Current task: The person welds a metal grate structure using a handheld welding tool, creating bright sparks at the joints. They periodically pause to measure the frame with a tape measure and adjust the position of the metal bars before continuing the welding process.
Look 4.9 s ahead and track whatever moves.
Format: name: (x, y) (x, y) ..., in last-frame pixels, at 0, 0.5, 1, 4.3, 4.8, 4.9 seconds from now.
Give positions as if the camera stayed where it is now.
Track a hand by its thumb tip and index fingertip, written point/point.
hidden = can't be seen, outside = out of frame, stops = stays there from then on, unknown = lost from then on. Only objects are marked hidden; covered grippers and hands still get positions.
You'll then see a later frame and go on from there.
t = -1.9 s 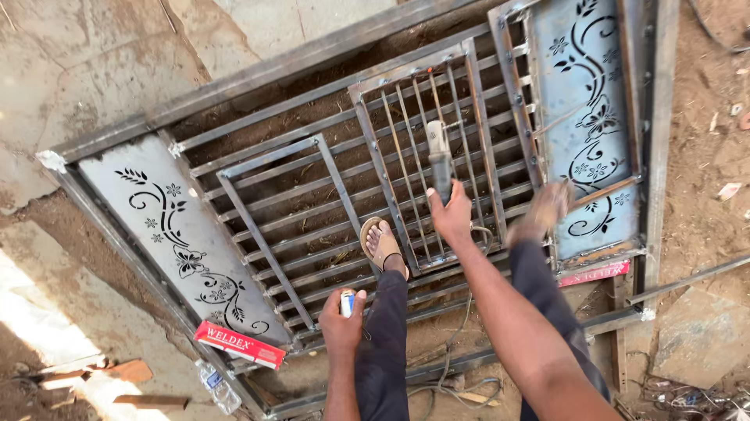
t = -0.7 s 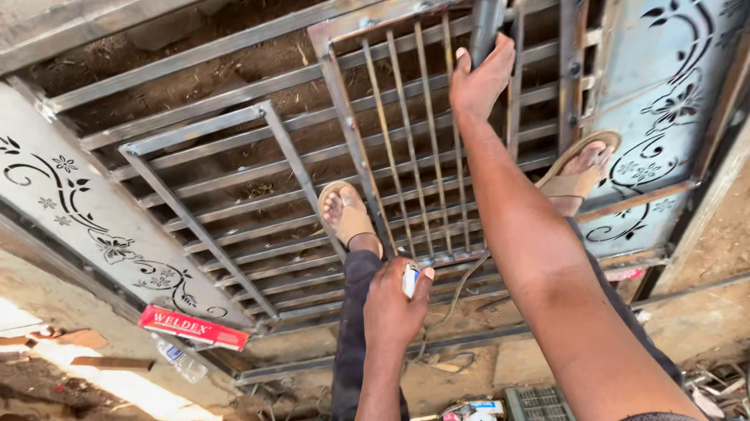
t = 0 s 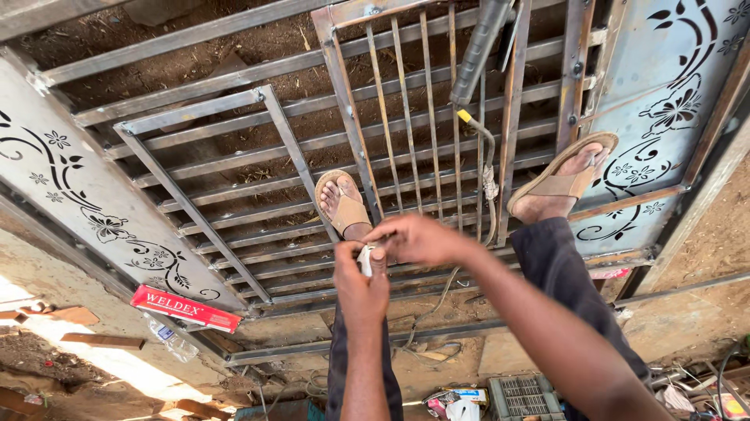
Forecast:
small white and blue tape measure: (367, 260) (335, 230) (274, 213) (318, 123) hidden hidden
thin metal rod: (409, 129) (409, 129) (409, 129) (400, 144) (396, 178) (395, 185)
left hand: (383, 244)/(362, 247) (358, 224)/(344, 213) (296, 203)/(289, 196) (331, 101)/(309, 92) (384, 168)/(355, 149) (384, 169)/(360, 155)
right hand: (384, 257)/(368, 244) (468, 189)/(482, 180) (437, 187)/(447, 165) (396, 131)/(403, 116) (393, 131)/(400, 140) (391, 139)/(402, 143)

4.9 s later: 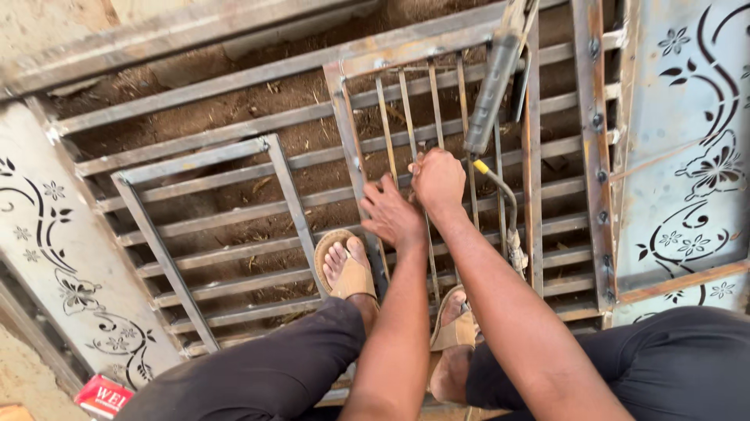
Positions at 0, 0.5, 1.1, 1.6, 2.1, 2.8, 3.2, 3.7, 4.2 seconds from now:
welding electrode holder: (498, 77) (508, 47) (464, 84) (437, 120) (428, 116) stops
left hand: (409, 193)/(383, 177) (419, 192)/(386, 184) (421, 194)/(386, 189) (418, 195)/(384, 191) (421, 193)/(387, 190) stops
right hand: (415, 162)/(427, 167) (475, 91)/(516, 89) (465, 119)/(495, 103) (447, 134)/(471, 129) (435, 135)/(454, 121) (440, 133)/(449, 112) (443, 133)/(457, 114) (438, 132)/(453, 119) (436, 133)/(452, 119)

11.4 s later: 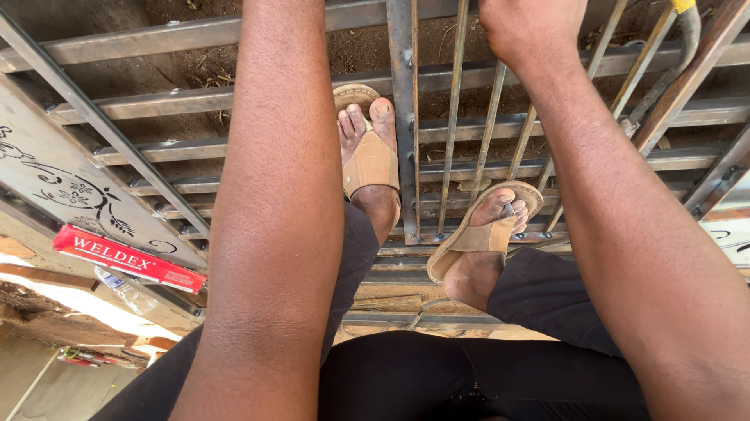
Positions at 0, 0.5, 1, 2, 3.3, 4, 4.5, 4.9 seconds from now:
welding electrode holder: (677, 2) (677, 2) (677, 2) (677, 2) outside outside outside outside
thin metal rod: (455, 88) (454, 85) (448, 72) (447, 66) (440, 84) (443, 72) stops
right hand: (503, 4)/(510, 13) outside/(504, 3) outside (451, 8)/outside (530, 20)/outside outside outside outside

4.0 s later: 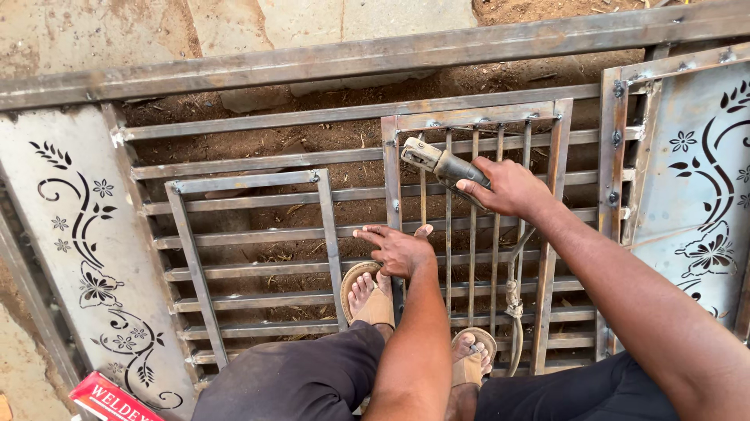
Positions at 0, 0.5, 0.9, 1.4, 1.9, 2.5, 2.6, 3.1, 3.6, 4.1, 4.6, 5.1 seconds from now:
right hand: (459, 186)/(476, 174) (456, 188)/(467, 171) (457, 189)/(468, 174) (456, 189)/(469, 174) (455, 190)/(475, 179) (457, 188)/(472, 175) (458, 187)/(478, 180) (457, 187)/(472, 173) (458, 187)/(478, 176) (455, 198)/(469, 174) (461, 186)/(469, 156) (460, 185)/(476, 168)

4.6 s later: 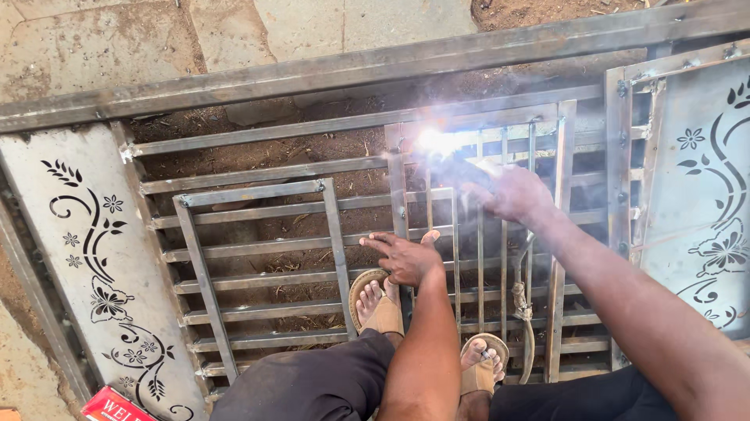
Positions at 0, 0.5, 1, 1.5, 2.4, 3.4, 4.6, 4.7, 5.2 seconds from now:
welding electrode holder: (462, 173) (460, 170) (451, 192) (501, 164) (572, 130) (573, 219) outside outside outside
small white and blue tape measure: hidden hidden hidden hidden (273, 335) outside outside outside outside
left hand: (435, 235)/(369, 236) (437, 236)/(369, 237) (435, 236)/(368, 237) (434, 233)/(367, 233) (297, 328)/(270, 317) (258, 409)/(252, 419) outside outside outside/(418, 404)
right hand: (463, 190)/(470, 159) (462, 188)/(477, 170) (464, 211)/(476, 184) (508, 179)/(498, 180) (557, 149)/(610, 131) (555, 236)/(585, 218) outside outside outside

